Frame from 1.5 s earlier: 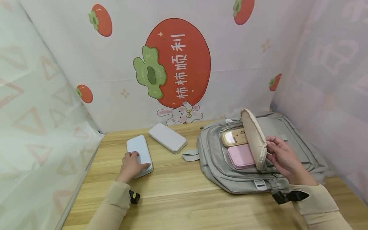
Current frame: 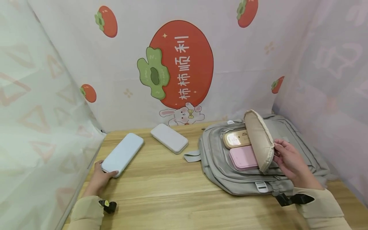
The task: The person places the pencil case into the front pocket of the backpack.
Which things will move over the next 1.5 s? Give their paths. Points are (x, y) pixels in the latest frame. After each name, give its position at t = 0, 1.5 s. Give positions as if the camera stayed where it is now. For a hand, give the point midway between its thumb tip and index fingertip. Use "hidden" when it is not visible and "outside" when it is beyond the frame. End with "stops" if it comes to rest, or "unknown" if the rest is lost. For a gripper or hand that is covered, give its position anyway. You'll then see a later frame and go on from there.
light blue pencil case: (123, 154) (116, 151)
left hand: (107, 167) (94, 163)

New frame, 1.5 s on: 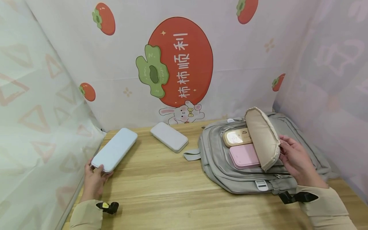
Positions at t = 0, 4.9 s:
light blue pencil case: (115, 149) (162, 145)
left hand: (94, 162) (139, 147)

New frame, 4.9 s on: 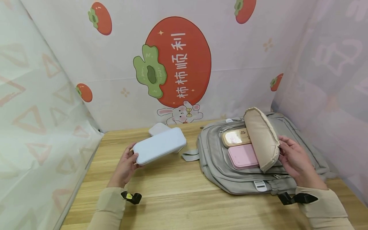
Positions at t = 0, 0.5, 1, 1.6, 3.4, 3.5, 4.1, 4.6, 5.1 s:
light blue pencil case: (160, 146) (169, 144) (180, 145) (192, 146) (220, 155) (221, 154) (228, 156) (233, 156) (241, 156)
left hand: (136, 148) (146, 146) (156, 144) (168, 143) (196, 150) (197, 151) (205, 153) (213, 152) (225, 152)

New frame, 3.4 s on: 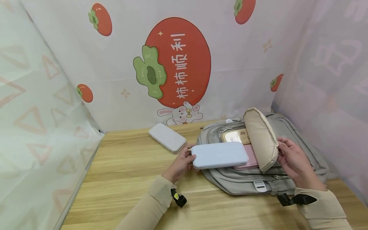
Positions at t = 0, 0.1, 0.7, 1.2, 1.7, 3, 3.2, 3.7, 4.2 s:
light blue pencil case: (220, 155) (220, 155) (227, 156) (232, 156) (241, 156) (244, 153) stops
left hand: (195, 151) (197, 151) (204, 153) (212, 152) (225, 152) (234, 150) (234, 149) (216, 148) (191, 147)

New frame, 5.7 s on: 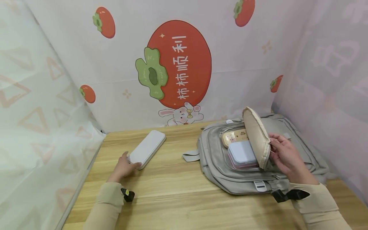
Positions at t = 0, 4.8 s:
pale grey pencil case: (147, 149) (184, 134)
left hand: (132, 159) (163, 138)

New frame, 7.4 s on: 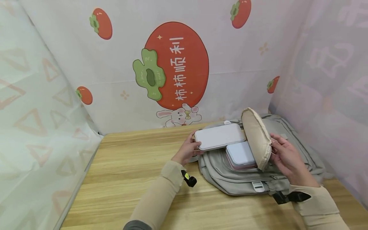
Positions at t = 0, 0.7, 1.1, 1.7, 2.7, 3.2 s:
pale grey pencil case: (220, 137) (226, 136) (230, 136) (230, 138) (225, 140) (228, 139)
left hand: (199, 136) (207, 136) (214, 135) (215, 135) (214, 137) (214, 138)
right hand: (271, 137) (267, 135) (264, 134) (268, 138) (236, 138) (255, 132)

